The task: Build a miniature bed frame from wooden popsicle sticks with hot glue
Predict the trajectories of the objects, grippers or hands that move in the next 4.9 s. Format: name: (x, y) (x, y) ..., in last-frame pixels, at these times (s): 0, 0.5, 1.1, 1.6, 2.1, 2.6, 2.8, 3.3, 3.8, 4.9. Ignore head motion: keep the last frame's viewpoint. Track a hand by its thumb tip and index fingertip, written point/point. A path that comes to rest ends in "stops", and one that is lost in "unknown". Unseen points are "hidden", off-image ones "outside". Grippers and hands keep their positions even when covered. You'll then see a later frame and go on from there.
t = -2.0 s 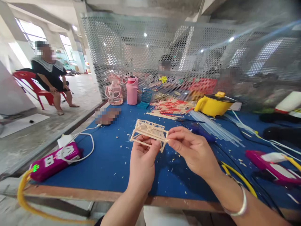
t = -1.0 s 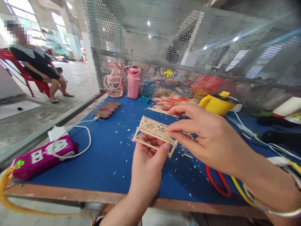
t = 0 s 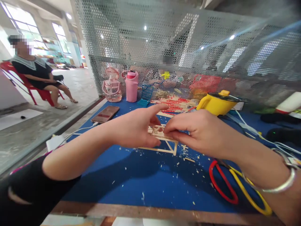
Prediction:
miniature wooden stick bed frame: (160, 138) (162, 132) (164, 135) (163, 135) (163, 134) (164, 137) (163, 138) (163, 137) (163, 139) (154, 146)
left hand: (158, 141)/(171, 105) (165, 137)/(175, 100) (172, 133)/(175, 104) (172, 131)/(175, 105) (173, 131)/(175, 104) (177, 135)/(177, 105) (175, 137)/(178, 104) (162, 142)/(181, 103) (163, 144)/(178, 109) (154, 178)/(157, 176)
right hand: (169, 132)/(166, 139) (172, 126)/(170, 132) (177, 127)/(170, 124) (173, 146)/(175, 124) (174, 146)/(172, 125) (172, 130)/(173, 118) (170, 130)/(173, 118) (172, 132)/(175, 118) (172, 136)/(176, 120) (156, 172)/(157, 155)

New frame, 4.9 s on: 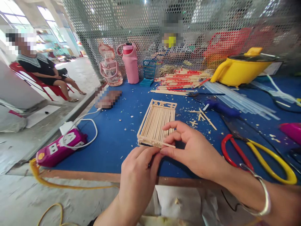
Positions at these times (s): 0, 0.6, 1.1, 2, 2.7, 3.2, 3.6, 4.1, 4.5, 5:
miniature wooden stick bed frame: (158, 124) (159, 127) (156, 113) (155, 116) stops
small wooden stick piece: hidden hidden hidden (182, 165) (191, 161) (195, 171) (199, 180) (205, 193) (208, 198) (203, 195)
scissors with red and yellow handles: (246, 147) (246, 147) (246, 147) (253, 148) outside hidden outside outside outside outside
left hand: (160, 154)/(163, 152) (137, 153)/(144, 152) (140, 121)/(144, 121) (185, 172)/(184, 177) (193, 163)/(194, 167) (200, 188)/(208, 194) (201, 192)/(208, 198) (201, 196)/(219, 213) (203, 201)/(220, 219) (199, 199)/(212, 215)
right hand: (161, 148)/(161, 132) (188, 169)/(186, 165) (167, 132)/(165, 125) (230, 147)/(233, 139) outside/(216, 183) outside/(206, 192) outside/(196, 190) (196, 214)/(214, 200) outside/(206, 208) outside/(205, 208)

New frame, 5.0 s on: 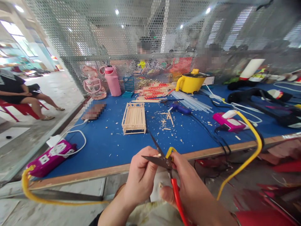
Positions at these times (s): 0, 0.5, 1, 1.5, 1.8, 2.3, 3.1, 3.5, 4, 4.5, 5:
small wooden stick piece: (159, 155) (158, 152) (154, 149) (154, 152) (142, 143) hidden hidden hidden hidden hidden hidden
scissors with red and yellow handles: (171, 171) (169, 170) (182, 166) (202, 144) (193, 135) (185, 129) stops
left hand: (157, 157)/(164, 164) (154, 155)/(162, 160) (153, 150)/(159, 154) (154, 152)/(156, 156) (143, 143)/(145, 147) (146, 147)/(147, 154) (139, 127)/(145, 109) (140, 126)/(145, 106) (140, 124)/(142, 103) stops
right hand: (163, 183)/(166, 168) (169, 176)/(169, 170) (169, 166)/(171, 162) (194, 142)/(210, 151) (182, 134)/(188, 133) (149, 146)/(145, 149) (142, 124)/(145, 126) (144, 123)/(142, 124) (144, 122)/(141, 123) (146, 124)/(142, 114) (144, 123)/(142, 115)

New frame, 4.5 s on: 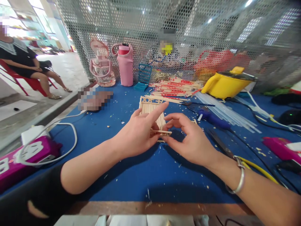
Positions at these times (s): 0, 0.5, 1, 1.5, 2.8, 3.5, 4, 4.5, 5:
scissors with red and yellow handles: (236, 161) (236, 161) (244, 167) outside outside (236, 158) (230, 153) stops
blue hot glue gun: (214, 118) (214, 118) (214, 118) (214, 118) (214, 118) (214, 118) (210, 117) (253, 121) (199, 154)
left hand: (157, 134)/(168, 103) (157, 135)/(167, 105) (157, 133)/(168, 105) (160, 132)/(169, 105) (163, 133)/(163, 131) (145, 112)/(145, 115) (141, 109)/(142, 114) (141, 110)/(142, 115) (142, 112)/(143, 116)
right hand: (166, 135)/(164, 119) (163, 134)/(164, 120) (236, 168)/(228, 150) (191, 143)/(186, 130) (164, 131)/(163, 113) (240, 164)/(230, 152) (213, 121)/(210, 116) (237, 134)/(232, 136) (199, 170)/(193, 165)

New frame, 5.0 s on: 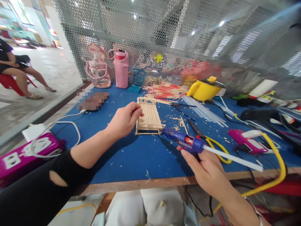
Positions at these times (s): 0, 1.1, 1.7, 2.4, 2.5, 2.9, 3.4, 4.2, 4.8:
blue hot glue gun: (184, 140) (184, 137) (185, 138) (182, 139) (190, 129) (213, 100) (204, 105) (193, 111) (193, 111)
left hand: (141, 110)/(141, 114) (141, 110)/(142, 114) (141, 111)/(142, 114) (142, 111)/(142, 115) (142, 111)/(142, 114) (145, 113)/(144, 114) (158, 129)/(152, 126) (155, 134)/(160, 103) (150, 129)/(158, 107)

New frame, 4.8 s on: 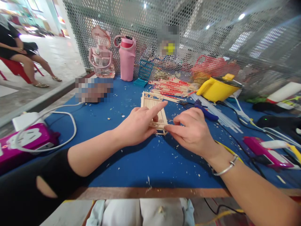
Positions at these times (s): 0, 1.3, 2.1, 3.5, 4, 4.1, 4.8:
left hand: (155, 128)/(166, 103) (154, 126)/(166, 105) (160, 126)/(173, 103) (165, 125)/(174, 107) (163, 125)/(172, 108) (164, 124)/(172, 106) (168, 127)/(174, 97)

